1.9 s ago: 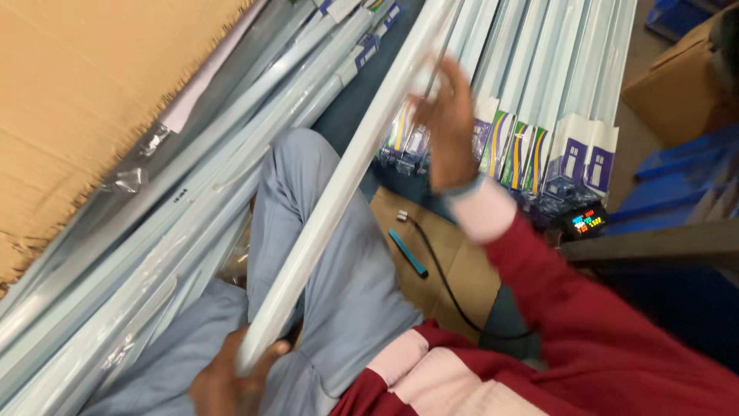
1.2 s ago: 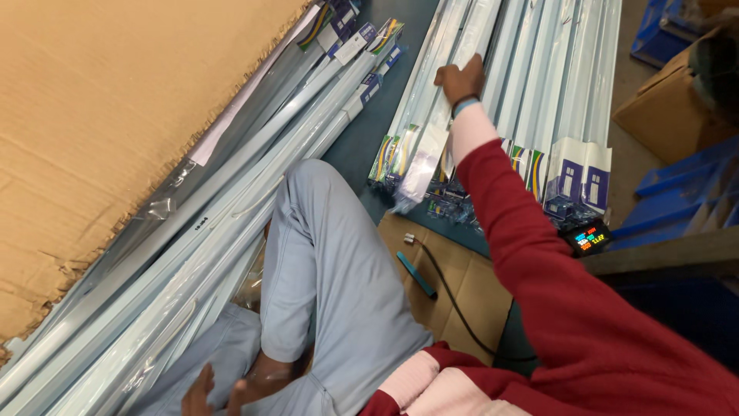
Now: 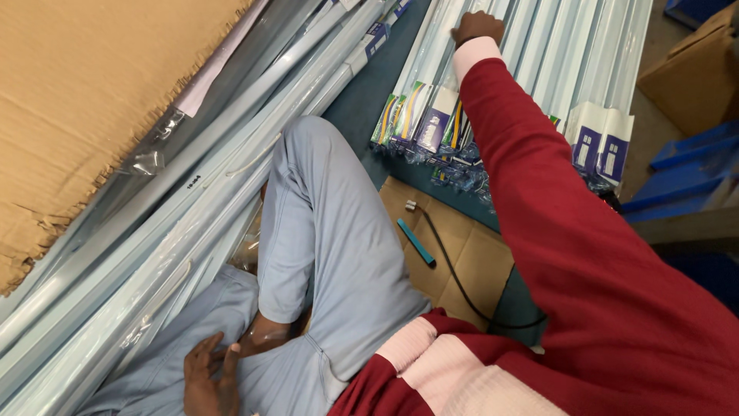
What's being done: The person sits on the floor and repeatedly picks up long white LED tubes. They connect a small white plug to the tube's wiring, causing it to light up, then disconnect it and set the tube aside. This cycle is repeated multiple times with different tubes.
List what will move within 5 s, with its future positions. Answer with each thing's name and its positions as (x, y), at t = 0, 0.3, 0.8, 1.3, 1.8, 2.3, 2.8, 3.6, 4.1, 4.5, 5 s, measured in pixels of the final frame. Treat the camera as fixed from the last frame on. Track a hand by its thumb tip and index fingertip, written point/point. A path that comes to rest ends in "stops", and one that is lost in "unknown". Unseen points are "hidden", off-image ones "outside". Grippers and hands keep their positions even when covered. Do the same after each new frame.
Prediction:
long white LED tube: (464, 49) (412, 101) (412, 101) (412, 101) (412, 101) (412, 101) (412, 101) hidden hidden hidden hidden
long white LED tube: (202, 214) (202, 214) (124, 315) (151, 359) (191, 334) (183, 341) (196, 325) (221, 307) (203, 324) (192, 332) (193, 330)
small white plug on black cable: (411, 206) (411, 206) (411, 206) (411, 206) (411, 206) (411, 206) (411, 206) (410, 195) (314, 233) (297, 247) (297, 247)
left hand: (238, 349)/(221, 335) (232, 352)/(215, 342) (219, 365)/(204, 357) (233, 319)/(198, 298) (228, 340)/(216, 316) (267, 272)/(255, 262) (266, 259)/(262, 254) (272, 263)/(272, 261) (275, 265)/(268, 262) stops

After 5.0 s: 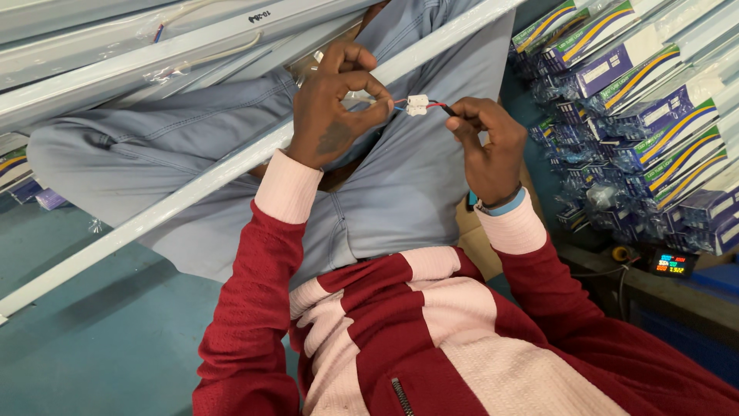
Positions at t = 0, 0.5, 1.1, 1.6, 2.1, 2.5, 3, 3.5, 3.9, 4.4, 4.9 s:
long white LED tube: (346, 95) (343, 94) (346, 95) (344, 97) (349, 101) (406, 98) (441, 94) (439, 100) (430, 99) (464, 132) (655, 95)
small white plug on black cable: (417, 105) (418, 102) (413, 103) (416, 105) (413, 107) (436, 106) (450, 107) (442, 109) (523, 112) (504, 123) (504, 123)
left hand: (390, 109)/(385, 103) (389, 105)/(385, 99) (390, 105)/(386, 99) (390, 109)/(386, 101) (384, 112)/(373, 109) (385, 119)/(388, 107) (401, 115)/(408, 104) (414, 114)/(416, 107) (420, 107)/(420, 87) (405, 164)/(402, 125) (387, 197)/(382, 153)
right hand: (447, 115)/(455, 111) (444, 117)/(453, 111) (442, 120)/(449, 115) (443, 117)/(449, 113) (447, 116)/(451, 108) (470, 120)/(480, 109) (490, 125)/(498, 114) (485, 128)/(493, 115) (535, 140)/(538, 139) (468, 159)/(466, 125) outside

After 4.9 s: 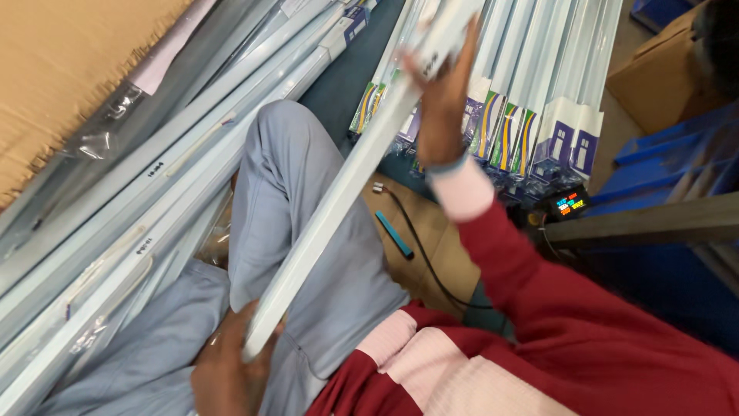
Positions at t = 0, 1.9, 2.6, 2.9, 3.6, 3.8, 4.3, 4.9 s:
long white LED tube: (367, 156) (362, 93) stops
long white LED tube: (150, 176) hidden (157, 254) (196, 274) (217, 268) (217, 263) stops
left hand: (282, 322)/(252, 295) (180, 365)/(173, 364) (177, 333)/(163, 325) (192, 303)/(140, 297) (212, 261)/(201, 254) (208, 256)/(208, 252) (210, 262)/(206, 257) (213, 260)/(205, 256)

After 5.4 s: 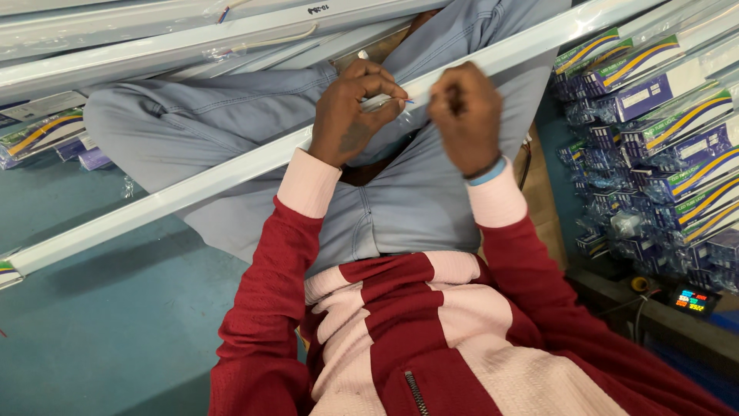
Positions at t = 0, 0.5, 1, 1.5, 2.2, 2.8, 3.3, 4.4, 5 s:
long white LED tube: (381, 110) (388, 108) (394, 105) (378, 113) (370, 108) (374, 111) (372, 112) (373, 116) (372, 125)
small white plug on black cable: (533, 141) (533, 141) (533, 141) (528, 142) (431, 93) (426, 98) stops
right hand: (430, 87)/(438, 90) (420, 99)/(426, 101) (439, 109)/(436, 113) (519, 190)/(533, 195) (491, 132)/(501, 127) (495, 123)/(498, 120) (503, 106)/(506, 105) (504, 105)/(506, 102) (495, 122)/(503, 120)

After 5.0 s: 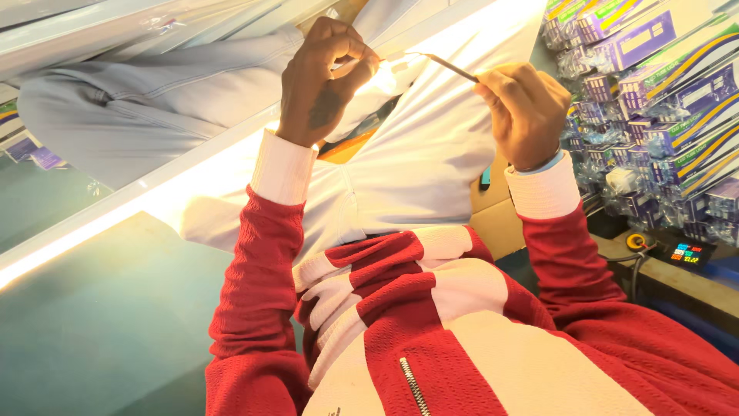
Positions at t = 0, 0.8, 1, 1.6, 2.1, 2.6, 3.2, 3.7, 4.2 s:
long white LED tube: (341, 98) (393, 49) (374, 88) (380, 99) (378, 101) (381, 98) (378, 97) (531, 124) (688, 82)
small white plug on black cable: (395, 65) (425, 57) (428, 81) (430, 86) (424, 89) (424, 86) (521, 117) hidden hidden
left hand: (374, 66)/(373, 64) (368, 94)/(367, 86) (351, 111)/(353, 105) (378, 101)/(377, 98) (372, 102)/(375, 102) (381, 99)/(380, 97) (394, 97)/(387, 73) (479, 173)/(469, 134) (398, 223)/(396, 172)
right hand: (476, 82)/(485, 79) (485, 108)/(499, 95) (481, 121)/(490, 109) (485, 127)/(495, 114) (484, 129)/(494, 115) (488, 126)/(497, 112) (529, 164)/(535, 158) (576, 139)/(555, 106) outside

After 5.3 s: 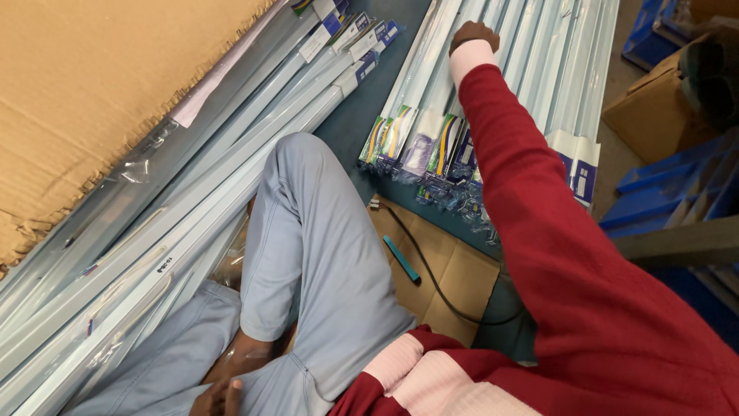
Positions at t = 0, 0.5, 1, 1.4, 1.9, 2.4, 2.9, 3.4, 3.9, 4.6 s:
long white LED tube: (133, 237) (133, 237) (133, 237) (126, 248) (138, 280) (207, 289) (211, 279) (213, 279) (217, 270) (214, 273)
left hand: (245, 373)/(234, 368) (239, 377)/(230, 373) (228, 381)/(219, 386) (219, 388)/(211, 392) (144, 403)/(118, 407) (170, 359)/(159, 366) (162, 326)/(156, 328) (173, 348)/(161, 358) (192, 333)/(179, 323) (179, 350)/(151, 344)
right hand: (463, 47)/(464, 40) (451, 37)/(453, 30) unknown

